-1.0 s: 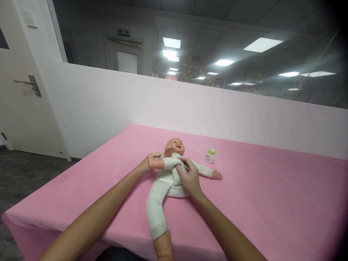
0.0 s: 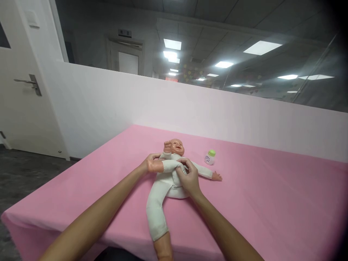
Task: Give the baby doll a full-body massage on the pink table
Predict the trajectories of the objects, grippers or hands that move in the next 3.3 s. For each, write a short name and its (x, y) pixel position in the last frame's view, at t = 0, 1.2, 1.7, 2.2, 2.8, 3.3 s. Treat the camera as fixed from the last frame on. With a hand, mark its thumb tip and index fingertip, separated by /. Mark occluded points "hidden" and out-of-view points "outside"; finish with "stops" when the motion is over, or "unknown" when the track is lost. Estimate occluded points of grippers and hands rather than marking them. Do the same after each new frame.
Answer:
right hand: (179, 167)/(177, 163) (182, 170)/(180, 161) (195, 187)/(190, 185) (199, 192)/(191, 192) (194, 158)/(190, 155) (187, 145)/(185, 145)

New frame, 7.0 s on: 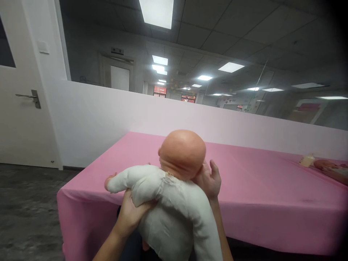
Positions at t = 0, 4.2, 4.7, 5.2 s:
baby doll with white cloth body: (170, 221) (166, 160) stops
left hand: (156, 196)/(149, 174) (180, 138)/(187, 144) (169, 138)/(176, 138) (167, 144)/(170, 142)
right hand: (209, 159)/(193, 147) (179, 142)/(180, 136) (169, 142)/(171, 137) (172, 145)/(174, 139)

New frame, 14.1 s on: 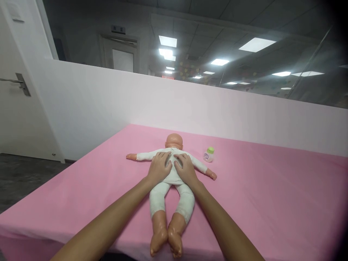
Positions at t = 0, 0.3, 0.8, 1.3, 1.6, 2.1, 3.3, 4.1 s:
left hand: (170, 161)/(172, 154) (170, 162)/(172, 152) (170, 162)/(172, 154) (170, 162)/(172, 154) (170, 162)/(173, 154) (170, 162)/(173, 154) (171, 162)/(173, 155) (170, 162)/(169, 162)
right hand: (177, 162)/(174, 156) (177, 162)/(174, 154) (176, 162)/(172, 154) (176, 162)/(172, 153) (176, 162)/(172, 154) (175, 162)/(172, 153) (175, 162)/(174, 159) (177, 161)/(175, 164)

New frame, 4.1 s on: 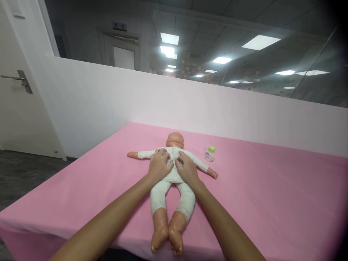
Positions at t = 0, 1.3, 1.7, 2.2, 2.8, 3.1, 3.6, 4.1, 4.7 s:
left hand: (171, 160)/(170, 161) (171, 162)/(174, 156) (171, 162)/(174, 153) (172, 162)/(173, 151) (174, 162)/(172, 152) (173, 162)/(173, 154) (174, 161)/(171, 161) (173, 161)/(172, 164) (172, 161)/(173, 153)
right hand: (178, 160)/(175, 163) (175, 161)/(174, 154) (176, 161)/(175, 154) (176, 161)/(175, 154) (177, 161)/(174, 154) (177, 161)/(175, 158) (178, 161)/(176, 160) (176, 160)/(174, 161) (176, 161)/(175, 153)

